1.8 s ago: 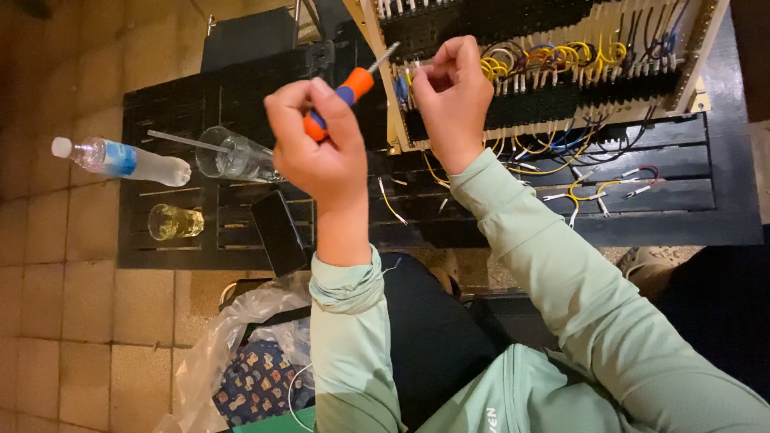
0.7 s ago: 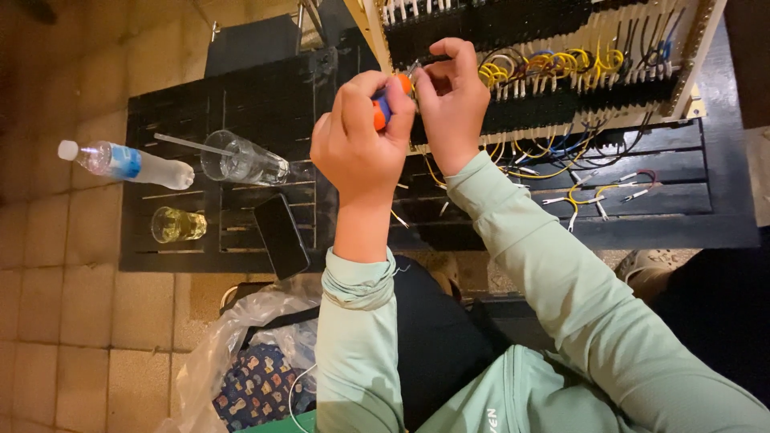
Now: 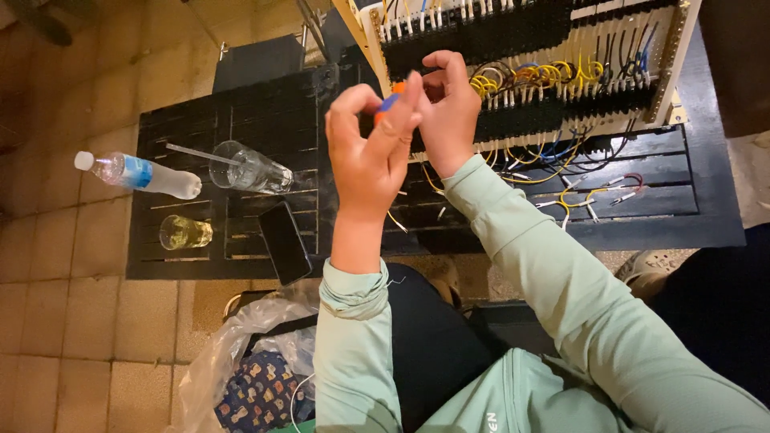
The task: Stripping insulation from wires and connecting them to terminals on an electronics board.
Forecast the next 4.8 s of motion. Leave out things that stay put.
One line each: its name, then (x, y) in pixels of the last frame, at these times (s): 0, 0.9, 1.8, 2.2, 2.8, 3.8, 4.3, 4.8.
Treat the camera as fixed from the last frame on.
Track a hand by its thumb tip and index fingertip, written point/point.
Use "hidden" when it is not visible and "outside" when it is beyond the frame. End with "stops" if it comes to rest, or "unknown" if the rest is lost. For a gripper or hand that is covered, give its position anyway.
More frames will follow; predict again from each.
short black wire with white ends: (431, 75) (420, 82) (425, 91) (435, 129) (440, 125) (429, 85) (424, 92) (425, 97)
left hand: (410, 111)/(412, 85) (393, 116)/(397, 78) (407, 105)/(406, 69) (392, 109)/(404, 73) (380, 121)/(369, 79) (386, 119)/(385, 84) (404, 117)/(395, 77) (407, 116)/(394, 84)
right hand: (413, 78)/(425, 68) (415, 87)/(414, 87) (414, 105)/(420, 85) (450, 165)/(448, 157) (447, 149)/(443, 142) (424, 84)/(428, 84) (423, 97)/(426, 92) (429, 109)/(421, 94)

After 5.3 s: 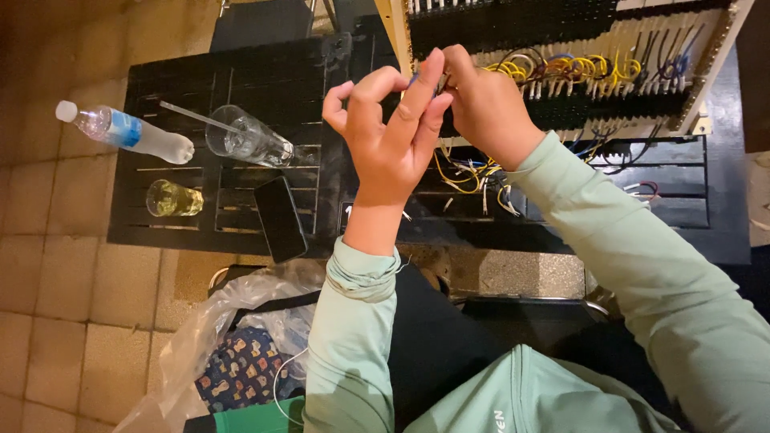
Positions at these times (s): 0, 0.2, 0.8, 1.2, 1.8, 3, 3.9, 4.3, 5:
orange and blue screwdriver: (415, 79) (415, 74) (412, 104) (418, 135) (420, 147) (450, 151) (442, 146) (437, 147) (434, 145)
left hand: (439, 93)/(433, 60) (413, 90)/(395, 55) (420, 120)/(405, 103) (429, 142)/(417, 133) (426, 162)/(414, 151) (471, 170)/(467, 162) (443, 175)/(441, 147) (445, 169)/(427, 145) (444, 161)/(418, 131)

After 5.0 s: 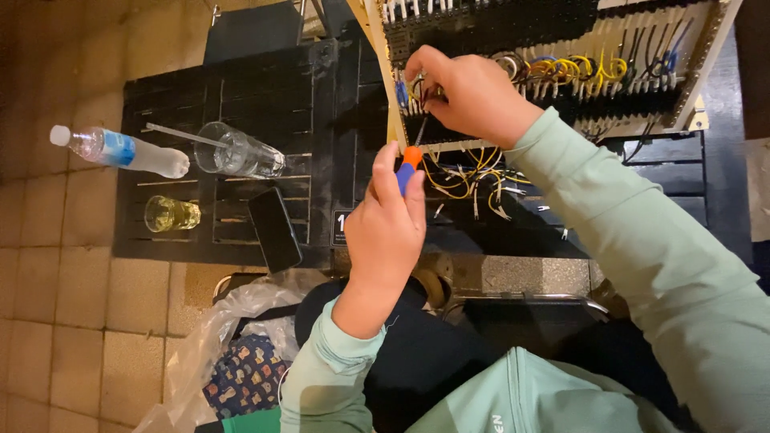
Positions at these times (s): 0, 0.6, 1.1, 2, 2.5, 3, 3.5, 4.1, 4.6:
orange and blue screwdriver: (410, 161) (414, 162) (410, 158) (412, 149) (441, 151) (542, 105) (634, 85) (615, 47) (614, 52)
short black wire with white ends: hidden hidden hidden hidden (583, 103) (619, 117) (611, 131) (606, 125) (665, 72)
left hand: (421, 177)/(393, 148) (410, 171)/(424, 141) (430, 173)/(408, 134) (415, 173)/(428, 166) (444, 161)/(425, 157) (535, 132)/(522, 122) (641, 111)/(681, 84) (645, 56)/(605, 23) (635, 72)/(609, 42)
right hand: (434, 97)/(413, 75) (434, 101)/(409, 73) (428, 106)/(428, 87) (484, 181)/(490, 180) (592, 111)/(586, 112) (624, 132)/(621, 89) (615, 137)/(617, 118) (622, 125)/(603, 121) (674, 72)/(671, 49)

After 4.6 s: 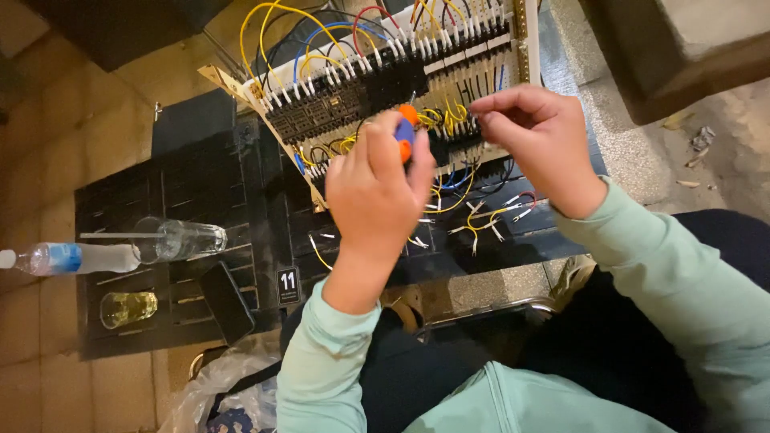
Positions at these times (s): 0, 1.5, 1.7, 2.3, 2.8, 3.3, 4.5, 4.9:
orange and blue screwdriver: (405, 123) (390, 122) (403, 121) (401, 128) (403, 129) (409, 120) (410, 106) (408, 105)
short black wire with white ends: (476, 118) (426, 107) (426, 105) (422, 105) (423, 104) hidden (426, 103) (427, 102)
left hand: (426, 134)/(399, 116) (390, 133)/(378, 96) (406, 136)/(400, 109) (397, 139)/(392, 109) (400, 142)/(398, 114) (413, 144)/(407, 113) (430, 112)/(399, 74) (398, 133)/(390, 54)
right hand: (483, 116)/(473, 101) (417, 104)/(424, 98) (416, 100)/(419, 102) (423, 99)/(421, 105) (421, 100)/(420, 110) (433, 95)/(432, 129) (422, 101)/(421, 109) (425, 100)/(424, 112)

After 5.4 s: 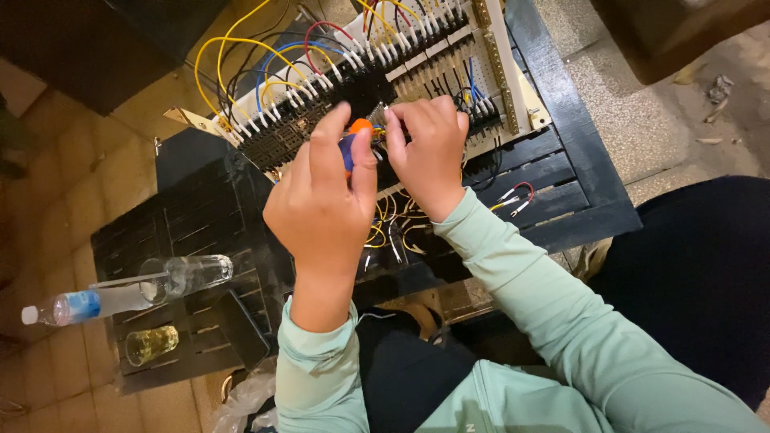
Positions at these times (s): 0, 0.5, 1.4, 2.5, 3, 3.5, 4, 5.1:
orange and blue screwdriver: (357, 135) (384, 137) (303, 141) hidden (372, 157) (381, 166) (391, 175) (372, 154)
left hand: (360, 135)/(344, 110) (394, 156)/(412, 123) (299, 135)/(273, 128) (388, 183)/(397, 134) (409, 189)/(402, 161) (355, 178)/(379, 148) (416, 196)/(416, 157) (391, 176)/(396, 149)
right hand: (391, 114)/(390, 121) (393, 127)/(389, 123) (383, 113)/(383, 118) (423, 131)/(415, 135) (407, 151)/(388, 131) (427, 140)/(400, 137) (410, 146)/(410, 145) (427, 135)/(392, 131)

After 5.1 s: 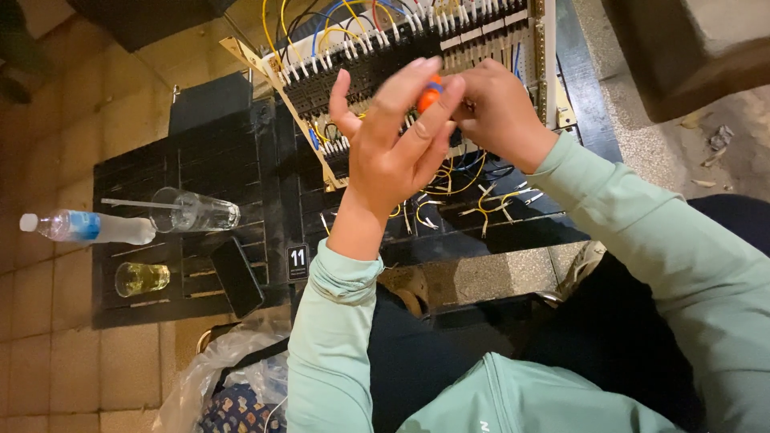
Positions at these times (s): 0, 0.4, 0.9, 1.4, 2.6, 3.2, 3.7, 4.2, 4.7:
orange and blue screwdriver: (433, 89) (428, 91) (424, 101) (426, 91) (390, 159) (416, 151) (445, 161) (446, 159) (454, 159)
short black wire with white ends: hidden (457, 97) (456, 110) (451, 105) (441, 90) stops
left hand: (444, 115)/(458, 86) (444, 119)/(459, 91) (421, 111)/(453, 85) (431, 116)/(441, 92) (396, 176)/(375, 156) (423, 175)/(409, 161) (458, 198)/(469, 192) (459, 194)/(471, 189) (479, 186)/(479, 178)
right hand: (465, 105)/(434, 95) (450, 86)/(446, 77) (466, 128)/(461, 123) (445, 112)/(443, 103) (432, 102)/(444, 109) (438, 108)/(443, 110) (444, 101)/(450, 110) (442, 103)/(449, 109) (441, 104)/(455, 115)

